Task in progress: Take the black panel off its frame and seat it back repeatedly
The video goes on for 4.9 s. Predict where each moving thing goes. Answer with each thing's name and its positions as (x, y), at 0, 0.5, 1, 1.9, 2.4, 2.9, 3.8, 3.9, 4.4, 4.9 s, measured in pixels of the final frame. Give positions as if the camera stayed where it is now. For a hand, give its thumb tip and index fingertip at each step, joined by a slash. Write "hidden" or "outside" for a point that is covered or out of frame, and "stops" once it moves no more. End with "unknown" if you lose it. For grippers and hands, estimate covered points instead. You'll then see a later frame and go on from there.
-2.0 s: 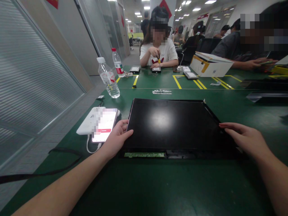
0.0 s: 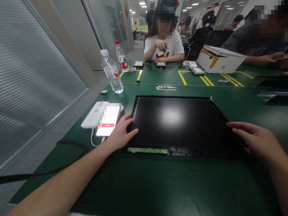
left hand: (138, 129)/(138, 121) (141, 136)/(143, 127) (140, 144)/(146, 133) (139, 144)/(148, 137) stops
right hand: (232, 129)/(229, 126) (233, 129)/(228, 126) (233, 129)/(228, 126) (233, 129)/(228, 126) (233, 129)/(228, 126) (233, 129)/(228, 125) (232, 128)/(227, 125) (232, 128)/(227, 125) (226, 134)/(225, 124) (223, 148)/(220, 123)

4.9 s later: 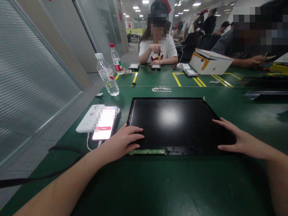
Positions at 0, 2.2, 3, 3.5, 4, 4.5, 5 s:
left hand: (137, 144)/(145, 139) (131, 132)/(132, 127) (130, 133)/(131, 126) (130, 131)/(132, 122) (129, 124)/(131, 116) (134, 128)/(129, 115) (137, 127)/(134, 115)
right hand: (217, 145)/(213, 121) (224, 129)/(217, 123) (224, 130)/(218, 123) (223, 128)/(218, 124) (222, 128)/(218, 124) stops

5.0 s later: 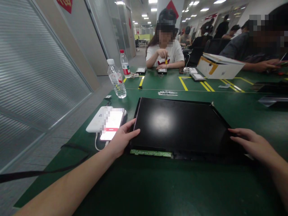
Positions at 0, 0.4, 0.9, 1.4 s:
black display panel: (182, 124) (181, 123) (182, 121) (183, 116)
left hand: (143, 130)/(141, 118) (142, 128)/(141, 116) (141, 126)/(140, 112) (135, 121)/(132, 108)
right hand: (231, 136)/(228, 131) (230, 136)/(228, 131) (231, 133)/(228, 128) (246, 128)/(240, 122)

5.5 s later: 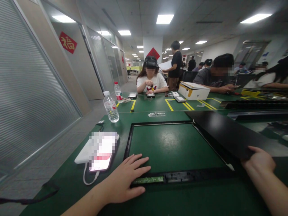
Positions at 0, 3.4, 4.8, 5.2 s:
black display panel: (230, 132) (153, 144) (168, 144) (170, 144)
left hand: (141, 192)/(153, 169) (107, 141)/(111, 134) (126, 147)/(130, 136) (132, 151)/(132, 139)

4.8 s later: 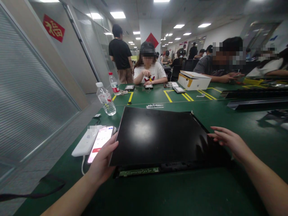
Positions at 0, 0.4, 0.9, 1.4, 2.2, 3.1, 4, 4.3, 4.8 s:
left hand: (121, 140)/(126, 128) (128, 143)/(129, 132) (129, 143)/(130, 131) (130, 144)/(131, 133) (130, 143)/(131, 133) (130, 142)/(129, 131) (131, 149)/(132, 139) (131, 149)/(132, 139) (132, 157)/(136, 144)
right hand: (213, 131)/(211, 128) (211, 132)/(210, 129) (210, 134)/(208, 131) (209, 135)/(207, 133) (210, 136)/(207, 134) (211, 135)/(208, 135) stops

